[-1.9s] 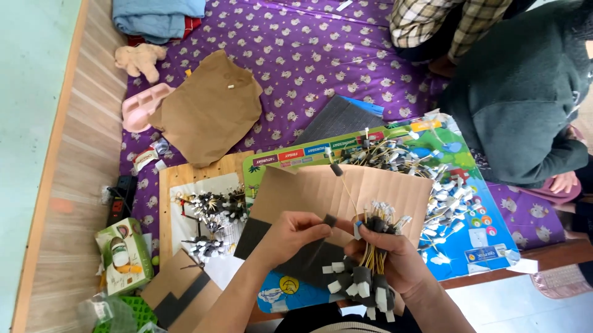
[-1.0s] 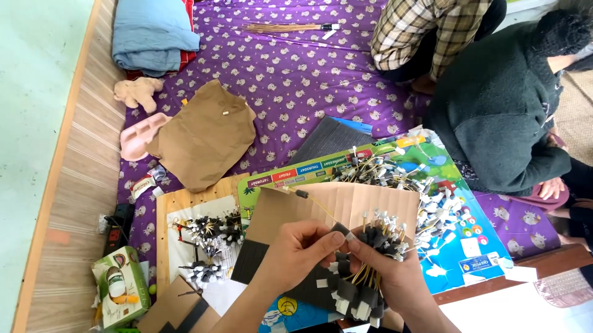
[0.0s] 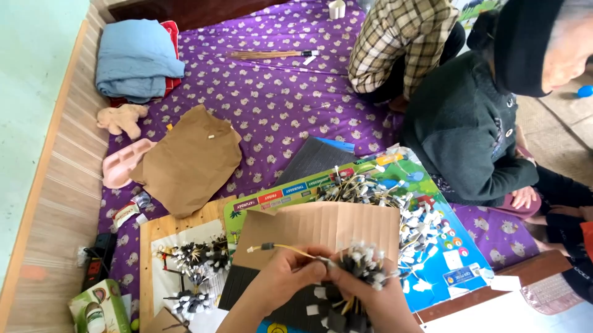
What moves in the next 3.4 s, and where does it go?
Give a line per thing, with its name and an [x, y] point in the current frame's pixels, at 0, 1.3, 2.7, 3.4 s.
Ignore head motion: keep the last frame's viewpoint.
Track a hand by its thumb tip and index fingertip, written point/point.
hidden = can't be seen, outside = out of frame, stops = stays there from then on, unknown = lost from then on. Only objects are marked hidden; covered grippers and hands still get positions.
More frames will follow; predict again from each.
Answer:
bundle of yellow wires with foam and white connectors: [352, 291] [378, 283] [365, 296] [360, 312]
yellow wire with white connectors: [295, 251] [316, 242] [298, 283] [290, 276]
black foam strip: [323, 262] [343, 255] [335, 272] [326, 283]
left hand: [327, 266]/[338, 262] [337, 280]/[344, 279] [343, 287]/[344, 259] [334, 286]/[332, 277]
right hand: [331, 270]/[333, 261] [359, 253]/[356, 251] [346, 264]/[350, 274] [336, 278]/[339, 281]

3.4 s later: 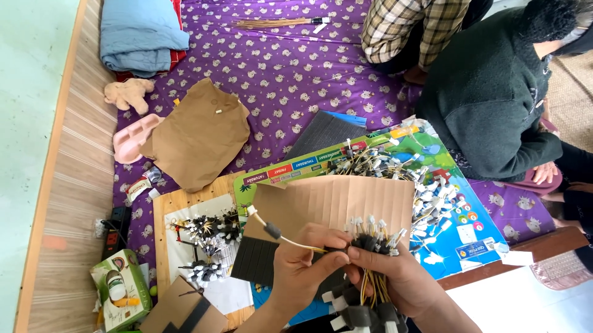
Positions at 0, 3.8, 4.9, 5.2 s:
bundle of yellow wires with foam and white connectors: [370, 280] hidden [356, 254] [371, 252]
left hand: [344, 254]/[342, 245] [214, 212]/[215, 210] [341, 248]/[331, 254] [346, 248]/[342, 256]

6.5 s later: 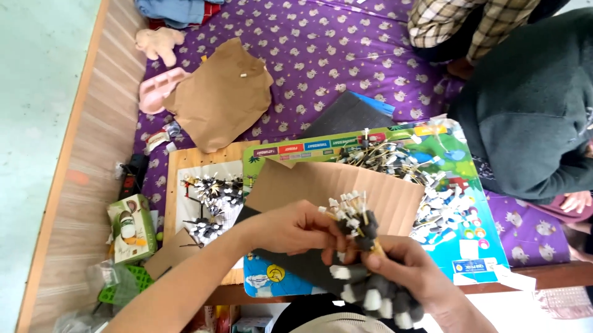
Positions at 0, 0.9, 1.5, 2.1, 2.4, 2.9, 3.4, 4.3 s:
bundle of yellow wires with foam and white connectors: [372, 254] [388, 244] [370, 273] [381, 266] [387, 259] [366, 251] [364, 245] [347, 231]
rubber band: [357, 242] [352, 232] [333, 262] [373, 259] [376, 253] [354, 249] [353, 248] hidden
left hand: [335, 243]/[342, 252] [334, 222]/[325, 227] [325, 250]/[313, 267] [341, 230]/[352, 241] [342, 247]/[354, 252] [346, 252]/[341, 252] [340, 262]/[330, 265] [383, 284]/[388, 271]
right hand: [367, 258]/[349, 264] [383, 235]/[355, 219] [368, 274]/[370, 285] [379, 271]/[376, 283] [384, 265]/[366, 268] [366, 246]/[372, 264] [365, 237]/[350, 232] [362, 247]/[359, 249]

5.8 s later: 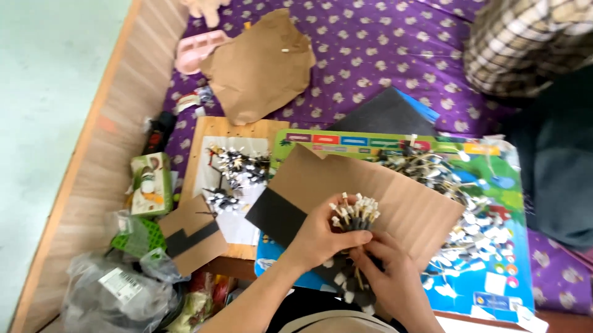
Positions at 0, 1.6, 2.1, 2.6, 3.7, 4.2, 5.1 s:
bundle of yellow wires with foam and white connectors: [352, 240] [202, 175] stops
cardboard sheet with black foam strips: [352, 217] [352, 217] [352, 217] [352, 217] [352, 217] [352, 217] [332, 220]
small bunch of foam-wrapped wires: hidden hidden hidden [262, 151] [339, 198] [396, 287] [412, 249]
left hand: [366, 234]/[357, 200] [261, 170]/[262, 162] [254, 166]/[257, 164] [256, 148]/[257, 142] [318, 165]/[323, 159] [392, 232]/[390, 231] [382, 278]/[388, 271]

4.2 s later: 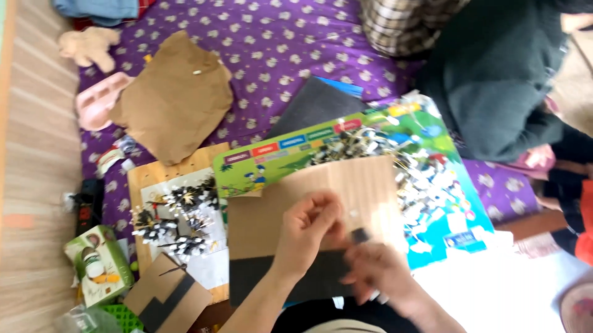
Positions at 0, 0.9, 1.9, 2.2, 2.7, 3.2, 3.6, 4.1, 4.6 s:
cardboard sheet with black foam strips: [315, 231] [291, 220] [303, 213] stops
small bunch of foam-wrapped wires: [367, 259] [372, 216] [402, 206] [437, 201] [439, 221] [441, 225] [444, 234] [460, 247] [445, 238]
yellow wire with white connectors: hidden hidden hidden [405, 197] [357, 201] [361, 192] [351, 202] [348, 253] [353, 239]
black foam strip: hidden [363, 257] [331, 254] [329, 247] [393, 223] [391, 221] [386, 229] [384, 236] [399, 234]
left hand: [341, 213]/[340, 213] [357, 254]/[359, 245] [338, 255]/[319, 215] [333, 250]/[332, 237] [397, 235]/[386, 241] [397, 229]/[384, 240] [397, 224]/[379, 240] [365, 205]/[379, 218] [407, 239]/[413, 211]
right hand: [350, 262]/[340, 270] [365, 214]/[369, 229] [388, 204]/[398, 207] [410, 201]/[412, 200] [411, 220]/[407, 225] [408, 225]/[404, 228] [397, 238]/[395, 232] [414, 252]/[410, 245] [406, 243]/[405, 241]

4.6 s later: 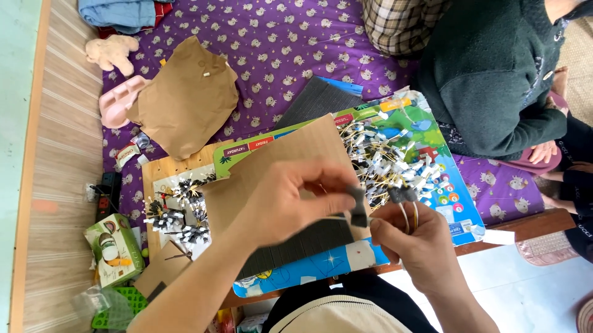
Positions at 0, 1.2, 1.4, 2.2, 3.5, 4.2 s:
small bunch of foam-wrapped wires: [409, 217] [413, 219] [408, 219] [392, 225] [450, 196] [406, 231]
yellow wire with white connectors: [324, 217] [315, 211] [310, 221] [311, 239] hidden hidden
black foam strip: [358, 209] [360, 214] [354, 215] [357, 231] hidden hidden
left hand: [351, 206]/[358, 182] [358, 232]/[356, 186] [352, 225]/[352, 187] [361, 245]/[370, 216] [343, 226]/[337, 211] [347, 217]/[331, 233]
right hand: [372, 222]/[372, 220] [375, 218]/[370, 222] [369, 223]/[367, 226] [370, 220]/[373, 236] [449, 201]/[443, 185] [397, 213]/[394, 206]

